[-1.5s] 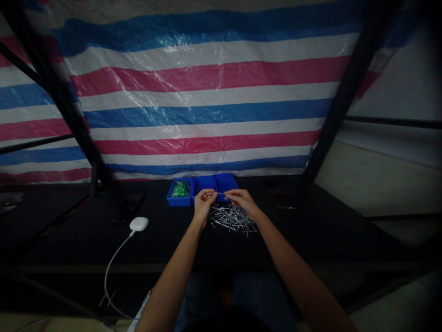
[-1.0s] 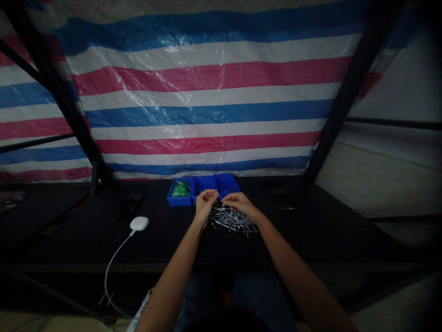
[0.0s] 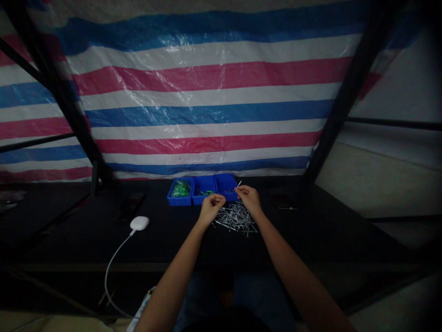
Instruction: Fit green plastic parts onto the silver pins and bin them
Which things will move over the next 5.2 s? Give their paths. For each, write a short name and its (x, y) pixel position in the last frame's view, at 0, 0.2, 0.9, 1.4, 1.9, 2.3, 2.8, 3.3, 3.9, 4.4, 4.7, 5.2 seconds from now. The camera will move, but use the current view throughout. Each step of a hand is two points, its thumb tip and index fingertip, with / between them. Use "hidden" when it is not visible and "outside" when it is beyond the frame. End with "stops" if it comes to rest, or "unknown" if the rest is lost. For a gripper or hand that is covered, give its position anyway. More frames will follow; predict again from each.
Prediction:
right hand: (235, 189)/(235, 191) (236, 191)/(236, 193) (233, 192)/(233, 194) (234, 204)/(233, 203) (241, 203)/(242, 201) (241, 203)/(240, 203) (239, 206)/(238, 207) (235, 204)/(235, 206) (228, 204)/(230, 208) (231, 196)/(229, 196) (228, 198)/(226, 199) (227, 198)/(227, 199)

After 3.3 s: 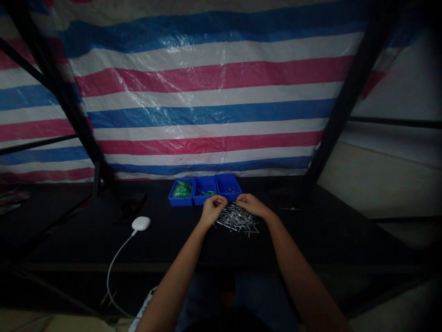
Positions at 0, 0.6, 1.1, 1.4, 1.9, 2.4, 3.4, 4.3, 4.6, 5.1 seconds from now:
right hand: (236, 204)/(236, 206) (229, 204)/(231, 208) (232, 196)/(230, 196) (229, 198)/(228, 199) (228, 198)/(228, 199) (228, 198)/(227, 198) (230, 198)/(228, 194) (227, 199)/(226, 198) stops

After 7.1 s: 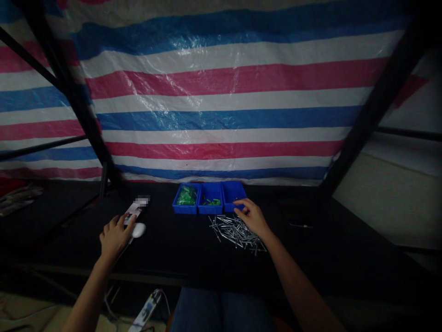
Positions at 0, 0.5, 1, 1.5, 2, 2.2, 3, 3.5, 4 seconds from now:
left hand: (133, 222)/(128, 214) (152, 206)/(149, 199) (218, 196)/(219, 192) (231, 207)/(230, 203) (230, 208)/(233, 207) (229, 209)/(233, 208) (225, 203)/(228, 201) stops
right hand: (237, 210)/(234, 205) (235, 218)/(233, 218) (236, 219)/(235, 221) (236, 209)/(234, 210) (237, 207)/(236, 204) (234, 209)/(233, 210) (230, 230)/(229, 222) (229, 225)/(229, 218) (229, 229)/(228, 221)

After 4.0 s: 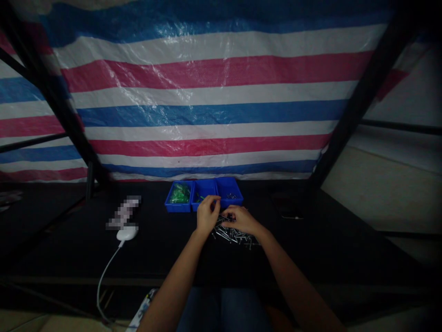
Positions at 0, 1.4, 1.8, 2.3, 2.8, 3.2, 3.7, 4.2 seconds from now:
left hand: (218, 201)/(222, 200) (228, 208)/(230, 207) (221, 201)/(222, 195) (222, 200)/(224, 194) (223, 200)/(224, 199) (226, 202)/(225, 202) (231, 208)/(228, 202) (225, 202)/(222, 198)
right hand: (223, 225)/(222, 218) (232, 199)/(231, 202) (227, 207)/(227, 203) (224, 209)/(225, 206) (225, 207)/(224, 207) (225, 207)/(223, 205) (233, 199)/(230, 196) (233, 199)/(232, 198)

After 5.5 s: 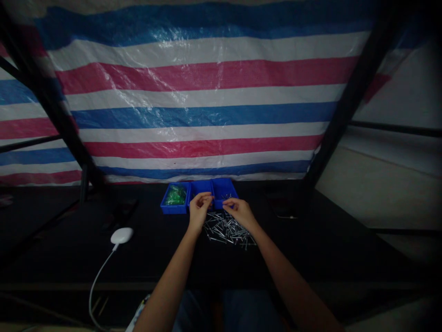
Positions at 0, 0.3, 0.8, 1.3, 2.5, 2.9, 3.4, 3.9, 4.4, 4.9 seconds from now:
left hand: (213, 198)/(211, 195) (213, 198)/(212, 195) (214, 199)/(213, 196) (219, 203)/(219, 201) (221, 206)/(221, 201) (212, 198)/(210, 193) (211, 198)/(210, 193) (213, 199)/(212, 194) (216, 200)/(216, 201) (222, 206)/(220, 203)
right hand: (224, 206)/(223, 205) (222, 217)/(222, 214) (222, 214)/(221, 212) (222, 195)/(220, 194) (221, 195)/(218, 195) (220, 197)/(218, 196) (219, 198)/(218, 198) (216, 202)/(214, 202) (219, 201)/(216, 201) (223, 199)/(218, 197)

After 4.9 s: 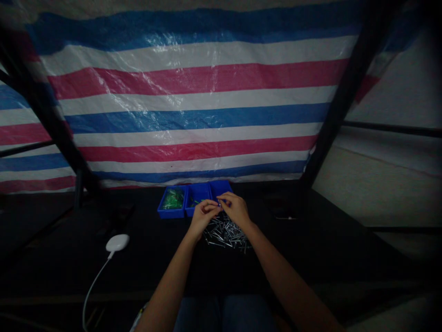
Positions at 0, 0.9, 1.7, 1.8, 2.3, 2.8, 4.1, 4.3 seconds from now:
silver pin: (219, 203) (218, 200) (211, 207) (211, 206) (220, 193) hidden hidden hidden
left hand: (220, 209)/(218, 206) (220, 208)/(219, 204) (210, 201)/(207, 196) (209, 201)/(208, 196) (205, 197)/(205, 195) stops
right hand: (221, 201)/(216, 200) (221, 195)/(220, 196) (214, 213)/(215, 216) (213, 213)/(214, 216) (220, 200)/(221, 203) (224, 199)/(225, 201) (228, 217)/(227, 217) (226, 216)/(226, 217)

